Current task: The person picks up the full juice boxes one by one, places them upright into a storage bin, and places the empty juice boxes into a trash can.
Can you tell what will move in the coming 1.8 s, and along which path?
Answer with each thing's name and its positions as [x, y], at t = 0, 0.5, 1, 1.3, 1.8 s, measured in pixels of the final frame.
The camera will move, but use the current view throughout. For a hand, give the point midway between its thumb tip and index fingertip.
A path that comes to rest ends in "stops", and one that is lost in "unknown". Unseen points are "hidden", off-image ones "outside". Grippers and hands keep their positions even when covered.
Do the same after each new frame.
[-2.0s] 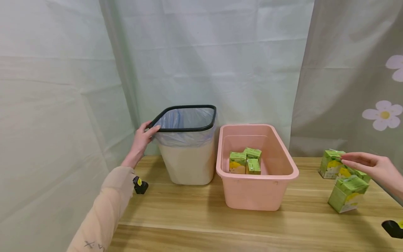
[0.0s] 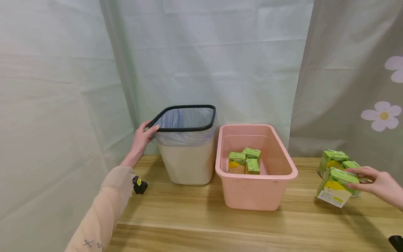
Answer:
green juice box: [337, 187] [332, 168] [324, 152] [316, 141] [295, 131]
right hand: [341, 179] [336, 159] [327, 142] [319, 132] [297, 123]

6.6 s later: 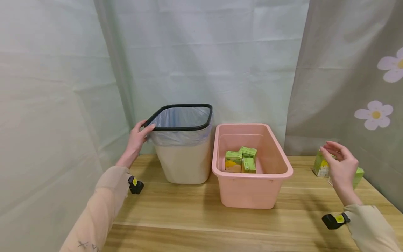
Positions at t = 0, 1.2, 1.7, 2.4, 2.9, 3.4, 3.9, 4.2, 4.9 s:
green juice box: [356, 177] [356, 177] [345, 176] [345, 177] [345, 172] [337, 159] [325, 145] [316, 141] [271, 125]
right hand: [319, 145] [351, 167] [352, 172] [350, 172] [353, 168] [348, 154] [337, 141] [326, 136] [282, 118]

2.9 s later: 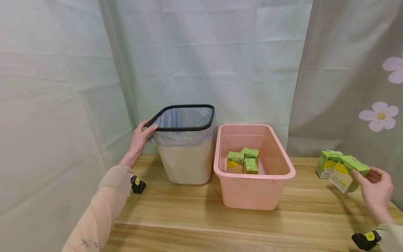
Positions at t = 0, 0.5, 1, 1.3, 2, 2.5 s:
green juice box: [348, 174] [340, 161] [327, 147] [317, 142] [273, 126] [240, 116]
right hand: [357, 170] [352, 156] [340, 142] [329, 137] [284, 119] [248, 106]

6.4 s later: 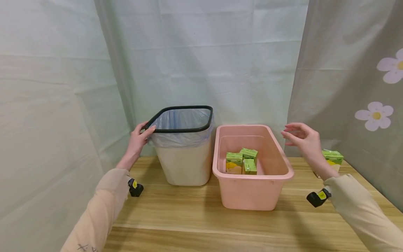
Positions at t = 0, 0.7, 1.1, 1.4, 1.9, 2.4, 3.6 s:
green juice box: [332, 160] [332, 160] [332, 160] [332, 160] [332, 160] [327, 163] [319, 156]
right hand: [278, 131] [298, 142] [313, 150] [323, 154] [330, 155] [329, 155] [323, 147]

